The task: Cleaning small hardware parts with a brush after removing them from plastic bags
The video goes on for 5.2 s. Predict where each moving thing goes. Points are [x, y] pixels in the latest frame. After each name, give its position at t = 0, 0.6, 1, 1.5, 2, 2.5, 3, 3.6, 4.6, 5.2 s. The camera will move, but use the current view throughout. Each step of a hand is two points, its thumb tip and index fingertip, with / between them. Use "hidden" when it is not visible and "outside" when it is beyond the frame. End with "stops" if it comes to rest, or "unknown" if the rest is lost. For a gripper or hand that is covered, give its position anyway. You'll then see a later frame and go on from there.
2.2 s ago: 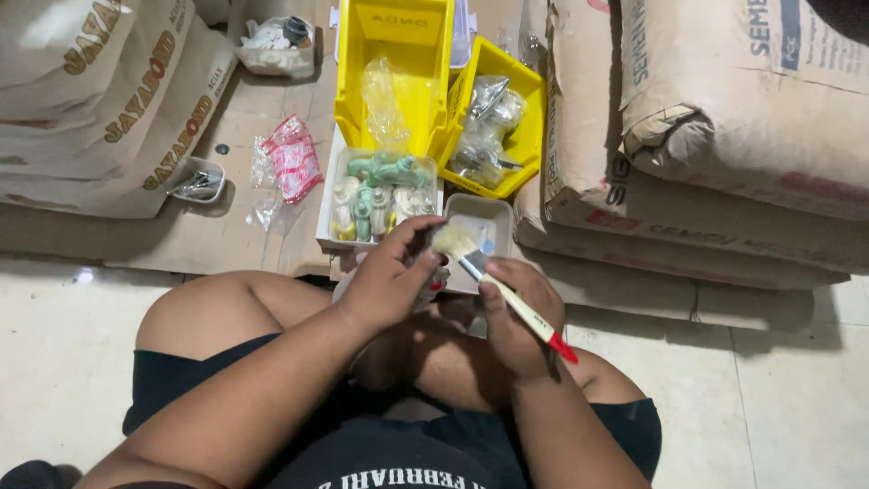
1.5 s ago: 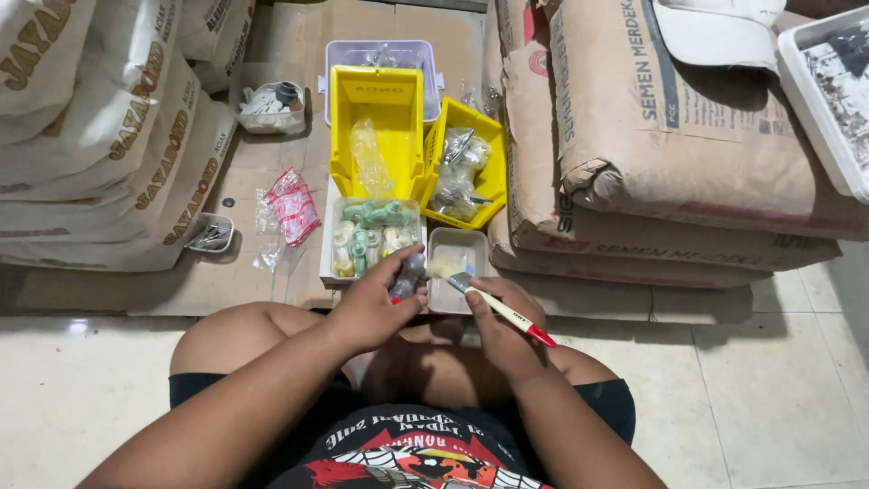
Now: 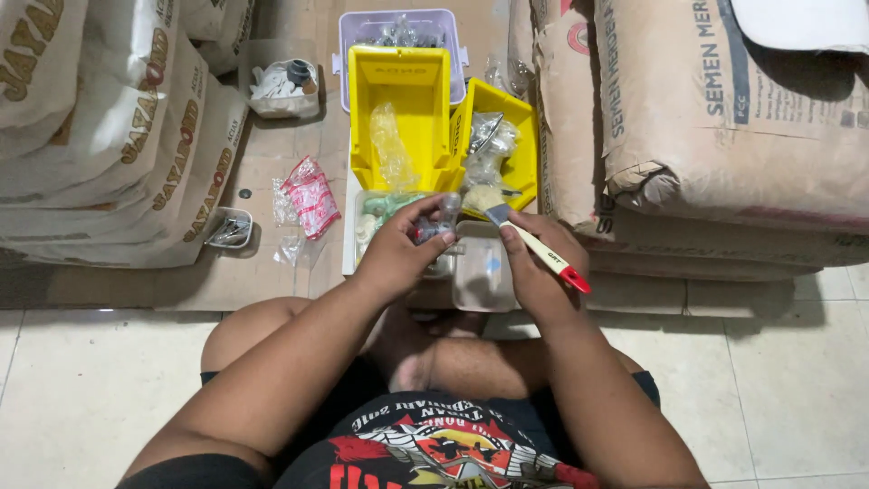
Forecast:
cream paintbrush with red tip: [527, 239] [544, 248] [542, 264] [549, 262] [538, 255] [533, 266] [549, 265] [536, 265] [537, 259] [546, 253]
translucent plastic tap with red dot: [436, 223] [441, 234] [441, 238] [444, 239] [441, 244] [438, 249] [443, 244] [434, 250] [449, 252] [441, 264]
left hand: [452, 234]/[443, 197] [451, 244]/[445, 204] [458, 247]/[452, 207] [458, 252]/[451, 209] [451, 253]/[449, 213] [457, 250]/[445, 217] [452, 240]/[451, 211] [420, 234]/[433, 217] [440, 236]/[451, 216] [440, 235]/[445, 214]
right hand: [505, 228]/[512, 216] [525, 235]/[525, 227] [519, 254]/[523, 243] [527, 251]/[529, 242] [514, 248]/[520, 237] [511, 260]/[516, 246] [529, 256]/[529, 243] [508, 257]/[513, 245] [513, 249]/[516, 238] [522, 242]/[521, 233]

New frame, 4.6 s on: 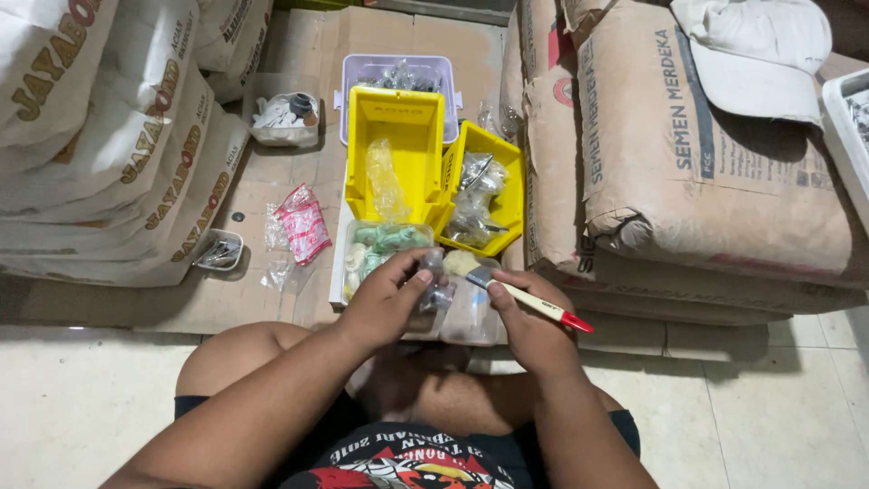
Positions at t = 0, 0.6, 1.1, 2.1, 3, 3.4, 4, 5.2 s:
cream paintbrush with red tip: [517, 293] [525, 288] [514, 287] [519, 298] [528, 305] [525, 305] [527, 299] [527, 310]
translucent plastic tap with red dot: [433, 283] [425, 294] [417, 283] [430, 280] [424, 283] [428, 278] [436, 281] [437, 305]
left hand: [426, 267]/[437, 248] [425, 266]/[432, 246] [408, 254]/[430, 242] [439, 272]/[446, 240] [443, 288]/[432, 260] [445, 282]/[442, 249] [443, 301]/[433, 264] [442, 284]/[454, 271]
right hand: [494, 283]/[498, 273] [503, 277]/[503, 268] [488, 278]/[495, 268] [494, 292]/[498, 279] [496, 293]/[495, 291] stops

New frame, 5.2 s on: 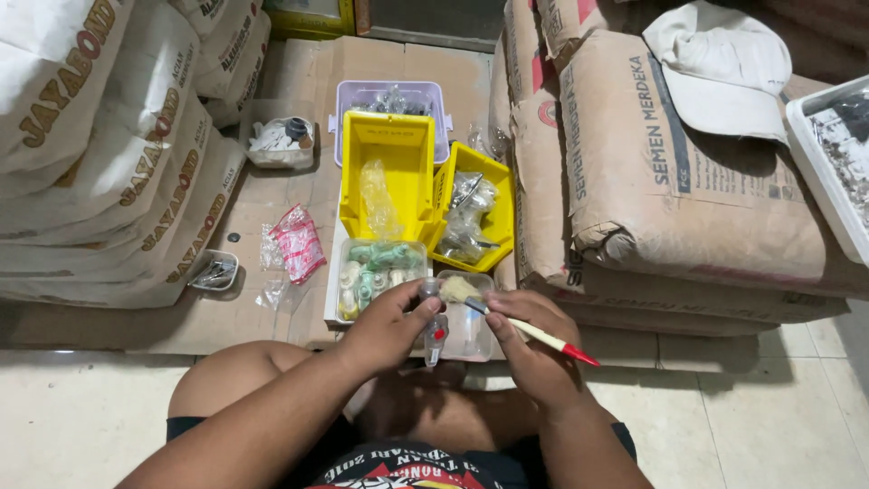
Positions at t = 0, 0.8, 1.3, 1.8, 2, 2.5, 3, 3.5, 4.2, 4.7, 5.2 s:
translucent plastic tap with red dot: [433, 322] [421, 305] [425, 308] [423, 316] [422, 311] [429, 309] [418, 301] [422, 307] stops
left hand: [437, 300]/[449, 288] [438, 325]/[434, 269] [427, 308]/[438, 280] [434, 306]/[433, 286] [433, 299]/[432, 280] [431, 291]/[439, 271] [439, 310]/[427, 289] [438, 307]/[435, 281] [433, 304]/[435, 276] [452, 334]/[436, 292] [451, 338]/[420, 283]
right hand: [488, 314]/[487, 305] [481, 310]/[480, 301] [479, 320]/[477, 311] [487, 320]/[487, 312] [481, 316]/[476, 307] [478, 312]/[479, 302] [480, 318]/[481, 308] [480, 316]/[480, 309] [479, 317]/[480, 308] [474, 320]/[475, 314] [476, 326]/[476, 322]

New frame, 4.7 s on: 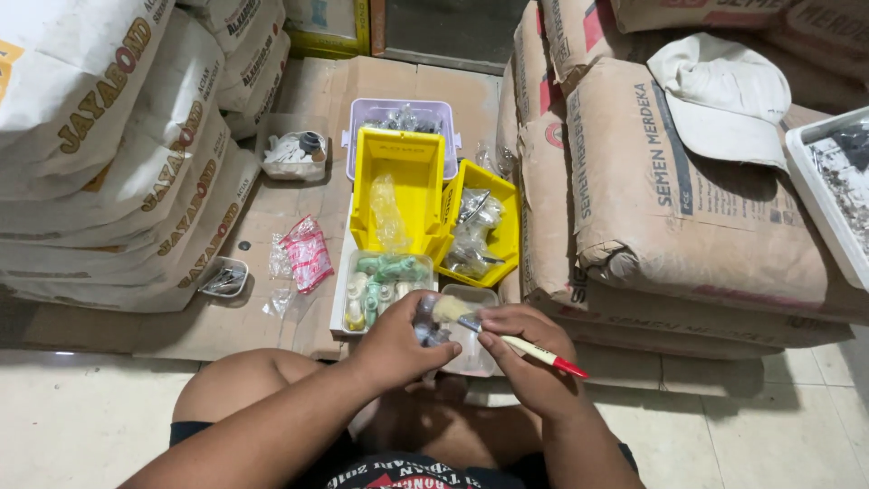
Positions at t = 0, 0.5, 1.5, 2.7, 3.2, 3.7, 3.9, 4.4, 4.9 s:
translucent plastic tap with red dot: [429, 325] [428, 328] [431, 321] [428, 333] [438, 327] [435, 331] [442, 338] [435, 336] [431, 332]
left hand: [458, 348]/[443, 307] [456, 352]/[426, 297] [439, 326]/[442, 295] [444, 322]/[441, 300] [437, 316]/[445, 287] [447, 326]/[437, 298] [446, 327]/[440, 309] [433, 309]/[445, 291] [462, 351]/[449, 287]

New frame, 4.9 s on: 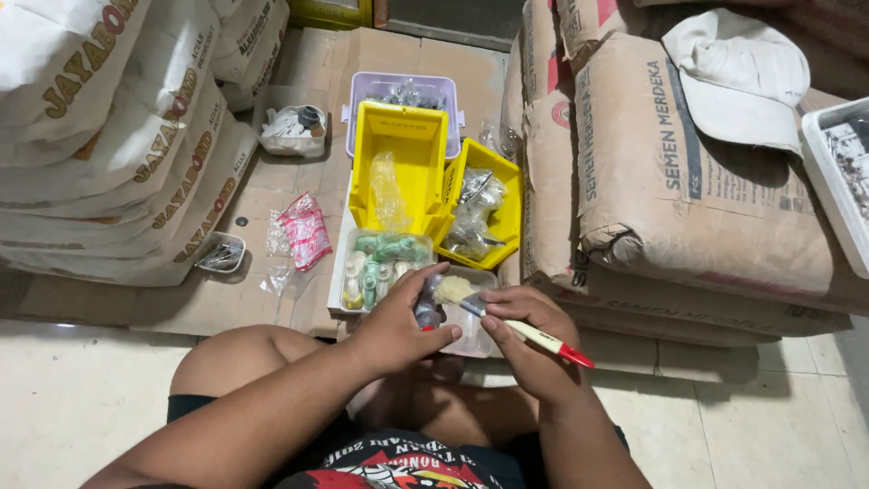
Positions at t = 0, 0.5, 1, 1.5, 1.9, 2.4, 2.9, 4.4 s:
cream paintbrush with red tip: [513, 325] [519, 323] [514, 316] [523, 323] [518, 326] [517, 324] [519, 320] [453, 387]
left hand: [458, 330]/[447, 265] [447, 306]/[441, 280] [437, 296]/[440, 270] [446, 312]/[432, 290] [439, 300]/[439, 276] [435, 298]/[432, 269] [437, 289]/[446, 277] [424, 262]/[436, 259]
right hand: [483, 317]/[486, 312] [489, 314]/[490, 308] [487, 308]/[488, 303] [491, 316]/[495, 308] [485, 317]/[489, 311] [488, 316]/[490, 310] [491, 309]/[494, 306] [430, 393]/[429, 388]

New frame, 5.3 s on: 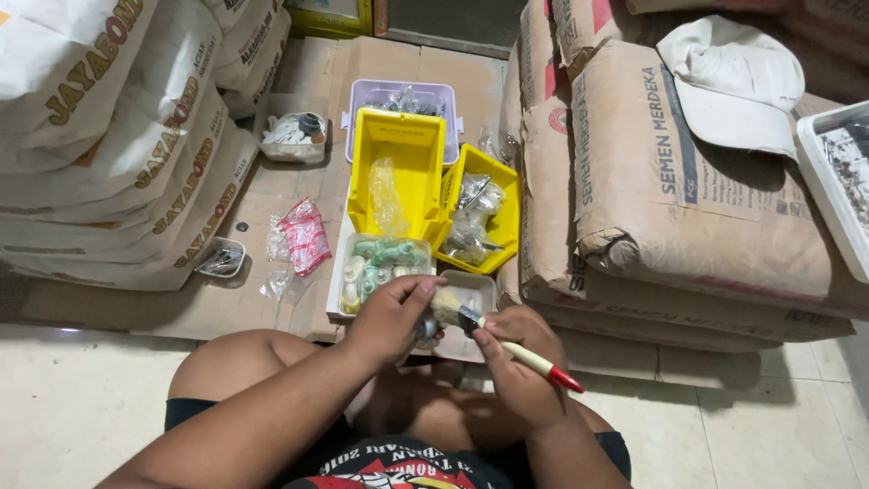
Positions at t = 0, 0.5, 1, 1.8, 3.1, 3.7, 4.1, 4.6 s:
cream paintbrush with red tip: [506, 345] [494, 354] [496, 350] [504, 340] [521, 320] [521, 344] [519, 354] [476, 351]
translucent plastic tap with red dot: [426, 321] [424, 301] [428, 297] [425, 302] [413, 292] [425, 283] [439, 301] [407, 310]
left hand: [432, 283]/[445, 283] [415, 261]/[436, 265] [414, 261]/[443, 265] [443, 295]/[437, 266] [404, 255]/[412, 244] [442, 293]/[437, 255] [449, 290]/[448, 266] [418, 281]/[436, 271]
right hand: [476, 334]/[483, 328] [461, 346]/[472, 344] [457, 341]/[472, 339] [474, 333]/[483, 332] [496, 305]/[500, 308] [498, 328]/[508, 312] [495, 337]/[501, 330] [449, 338]/[451, 331]

